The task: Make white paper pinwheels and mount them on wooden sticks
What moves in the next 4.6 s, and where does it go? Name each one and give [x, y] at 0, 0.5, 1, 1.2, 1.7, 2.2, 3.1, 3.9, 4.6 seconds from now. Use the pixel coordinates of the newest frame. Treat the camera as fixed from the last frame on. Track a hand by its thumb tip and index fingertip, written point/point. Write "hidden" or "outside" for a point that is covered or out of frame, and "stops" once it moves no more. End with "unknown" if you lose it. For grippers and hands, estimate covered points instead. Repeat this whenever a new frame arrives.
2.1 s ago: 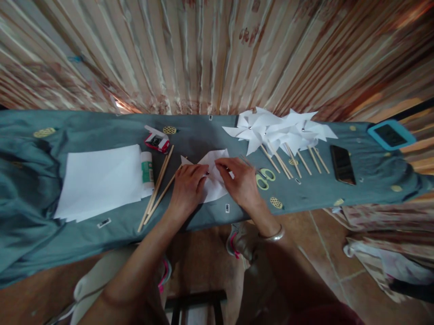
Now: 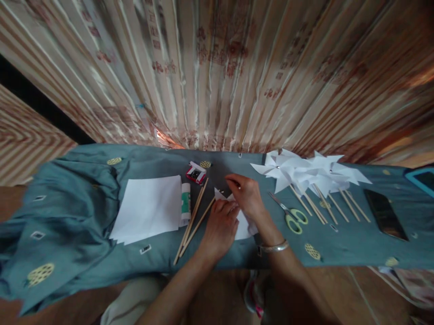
unfinished white paper pinwheel: [237, 217] [243, 210] [251, 206] [242, 215] [243, 208] stops
green and white glue stick: [186, 203] [200, 200] [220, 196] [248, 208] [263, 232] [265, 221] [256, 229] [256, 231] [253, 233]
white glue stick cap: [186, 188] [202, 183] [225, 175] [257, 191] [256, 208] [244, 219] [232, 238] [233, 236] [228, 236]
left hand: [236, 220]/[242, 210] [234, 224]/[240, 203] [237, 225]/[242, 202] [237, 224]/[240, 202] [250, 221]/[245, 199] [249, 225]/[240, 208] [258, 237]/[249, 221] [259, 235]/[249, 220] [255, 234]/[247, 224]
right hand: [229, 181]/[223, 180] [172, 204]/[186, 186] [216, 196]/[216, 184] [253, 209]/[247, 193] [262, 231]/[253, 213] [279, 232]/[272, 214] [272, 237]/[264, 224] [269, 242]/[262, 228] [266, 243]/[255, 236]

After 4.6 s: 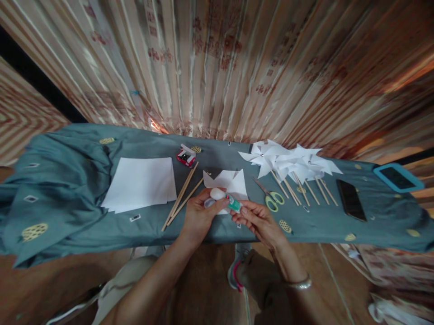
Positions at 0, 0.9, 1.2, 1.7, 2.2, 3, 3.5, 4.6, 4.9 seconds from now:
green and white glue stick: [231, 203] [242, 196] [260, 182] [249, 180] [245, 181] [237, 182] [235, 183] stops
white glue stick cap: [209, 202] [220, 200] [181, 168] [186, 170] stops
left hand: [231, 199]/[226, 194] [241, 200]/[234, 192] [192, 174]/[189, 165] [205, 183]/[213, 175] [219, 196]/[225, 189] [217, 199]/[227, 197] [220, 198]/[226, 196] [220, 200]/[229, 197] [220, 201]/[229, 196]
right hand: [241, 209]/[234, 206] [244, 200]/[243, 194] [261, 183]/[260, 184] [244, 179]/[244, 183] [240, 182]/[241, 185] [232, 186]/[236, 187] [229, 188]/[234, 184] [228, 188]/[232, 184] [228, 188]/[231, 185]

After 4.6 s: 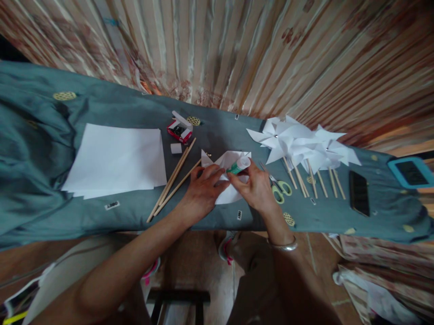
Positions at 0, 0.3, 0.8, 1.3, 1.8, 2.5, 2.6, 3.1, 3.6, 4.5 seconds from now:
green and white glue stick: [237, 167] [236, 168] [238, 170] [241, 169] [237, 168] [273, 163] [275, 162] [279, 159] [265, 167] [253, 198]
white glue stick cap: [176, 149] [176, 149] [176, 149] [176, 149] [176, 149] [176, 149] [176, 149] [176, 146] [192, 148] [196, 168]
left hand: [219, 187]/[229, 183] [218, 188]/[229, 183] [219, 188]/[229, 184] [220, 188]/[228, 184] [219, 188]/[230, 183] [218, 186]/[229, 184] [219, 187]/[231, 183] [175, 151]/[180, 140] [192, 150]/[192, 143] [202, 174]/[197, 153]
right hand: [229, 174]/[234, 169] [230, 175]/[233, 171] [232, 176]/[234, 174] [232, 175]/[236, 171] [230, 175]/[233, 169] [272, 157]/[264, 162] [274, 156]/[266, 161] [263, 155]/[249, 158] [239, 172]/[237, 161] [227, 183]/[231, 169]

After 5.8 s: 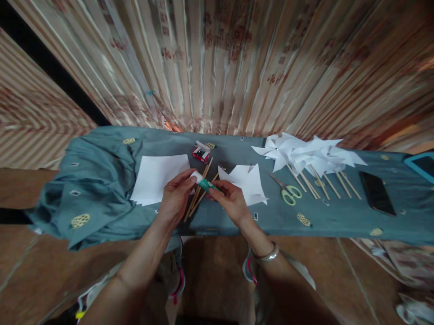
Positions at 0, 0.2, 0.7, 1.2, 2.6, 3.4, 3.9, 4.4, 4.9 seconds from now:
green and white glue stick: [205, 184] [202, 184] [200, 178] [194, 187] stops
white glue stick cap: [197, 177] [194, 175] [190, 165] [200, 170] stops
left hand: [198, 177]/[196, 170] [198, 178]/[195, 170] [194, 165]/[193, 159] [222, 166]/[225, 167] [232, 177]/[238, 175] [232, 176]/[239, 174] [232, 177]/[239, 176] [237, 187]/[240, 189] [236, 184]/[240, 184]
right hand: [208, 189]/[208, 186] [203, 190]/[202, 188] [227, 176]/[224, 170] [259, 170]/[254, 164] [264, 174]/[257, 170] [244, 168]/[242, 164] [241, 174]/[241, 166] [244, 174]/[245, 171] [243, 174]/[243, 171]

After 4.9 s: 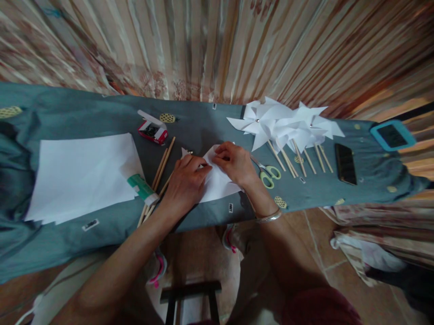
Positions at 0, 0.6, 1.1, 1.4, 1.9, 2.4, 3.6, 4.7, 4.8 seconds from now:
right hand: [214, 159]/[214, 155] [215, 160]/[213, 156] [214, 160]/[213, 156] [215, 160]/[212, 155] [241, 152]/[239, 147] [228, 165]/[221, 165] [220, 172]/[213, 169] [220, 186]/[212, 171] [220, 186]/[213, 171]

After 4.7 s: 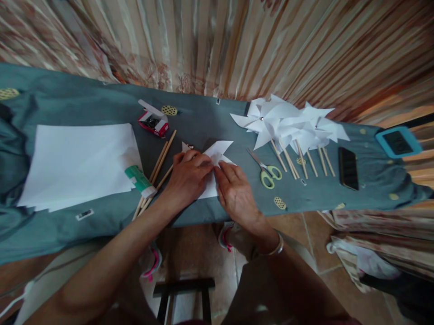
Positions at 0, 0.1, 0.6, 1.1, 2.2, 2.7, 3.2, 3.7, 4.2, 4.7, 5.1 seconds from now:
right hand: [219, 183]/[212, 168] [219, 183]/[213, 168] [217, 180]/[210, 169] [226, 174]/[215, 166] [238, 188]/[234, 180] [231, 178]/[229, 176] [216, 173]/[212, 171] [221, 178]/[222, 166] [220, 176]/[230, 153] stops

